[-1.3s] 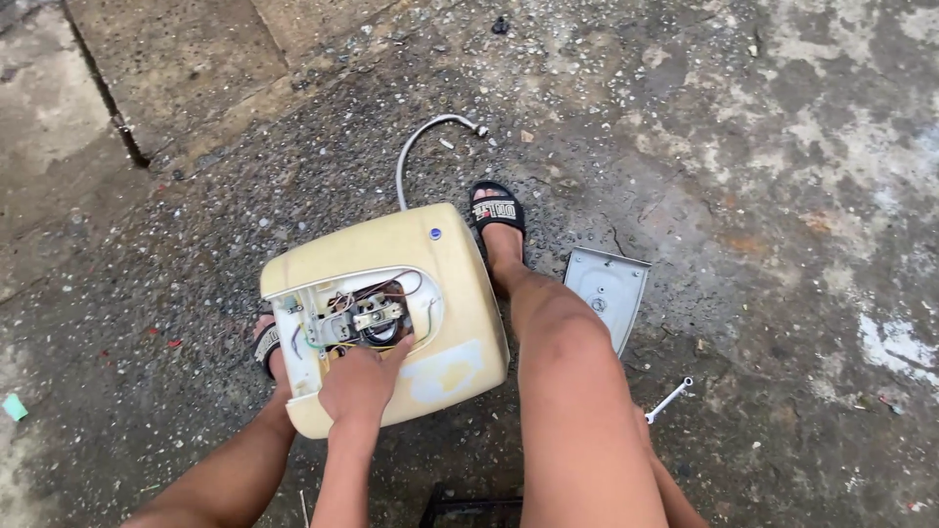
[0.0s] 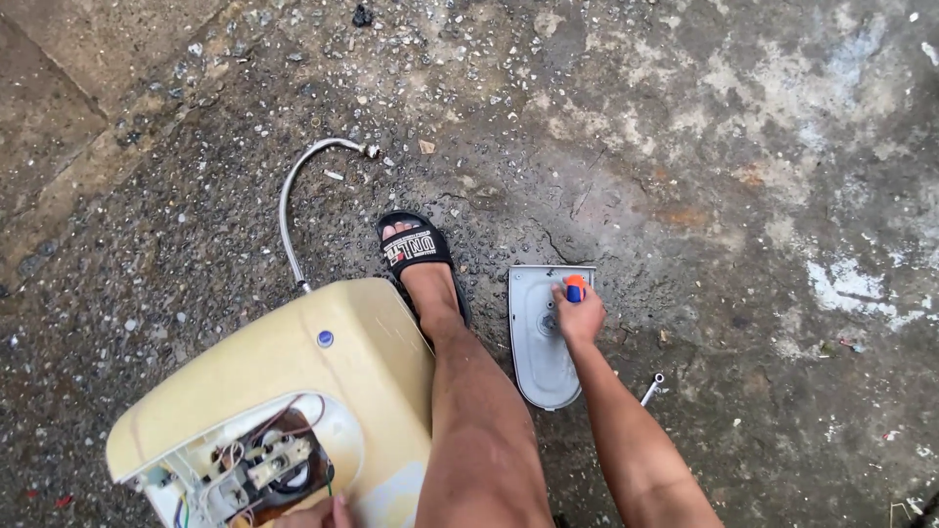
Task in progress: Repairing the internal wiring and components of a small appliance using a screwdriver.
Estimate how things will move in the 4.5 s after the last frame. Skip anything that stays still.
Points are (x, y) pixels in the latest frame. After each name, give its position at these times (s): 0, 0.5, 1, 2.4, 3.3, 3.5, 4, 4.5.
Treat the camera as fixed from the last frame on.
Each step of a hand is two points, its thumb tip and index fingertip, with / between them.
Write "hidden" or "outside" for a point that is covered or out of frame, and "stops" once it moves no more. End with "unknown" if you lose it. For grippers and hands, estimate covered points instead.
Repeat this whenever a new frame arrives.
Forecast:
orange and blue screwdriver: (575, 290) (552, 289) (551, 286) (574, 296) (439, 469) outside outside outside
grey plastic cover panel: (550, 334) (555, 333) (552, 331) (549, 337) (509, 445) (487, 506) stops
right hand: (555, 288)/(567, 282) (537, 291)/(548, 282) (541, 286)/(550, 286) (557, 293)/(565, 286) (367, 451)/(345, 456) outside outside outside

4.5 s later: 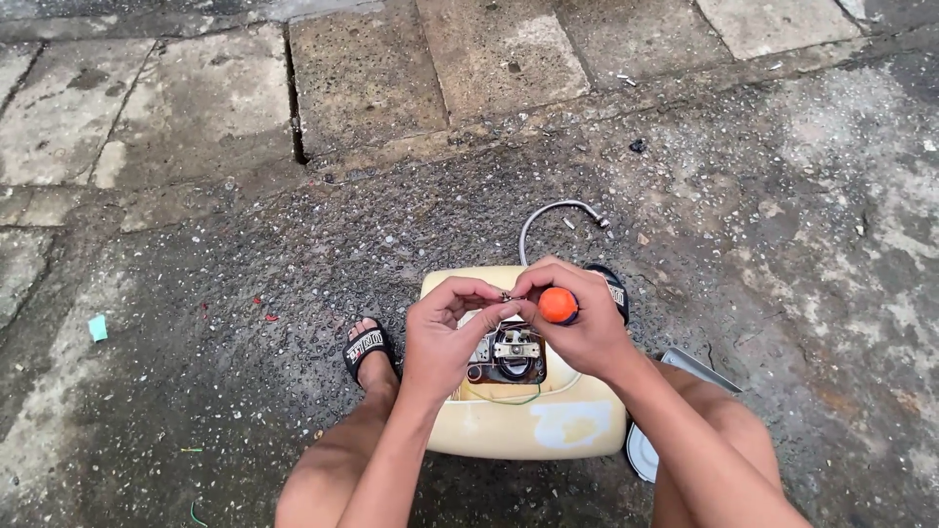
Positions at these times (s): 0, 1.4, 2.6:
orange and blue screwdriver: (558, 307) (551, 307) (593, 309)
left hand: (513, 312)/(497, 297) (506, 319)/(495, 305) (486, 371)/(495, 364)
right hand: (514, 300)/(517, 298) (507, 316)/(510, 308) (566, 327)/(577, 320)

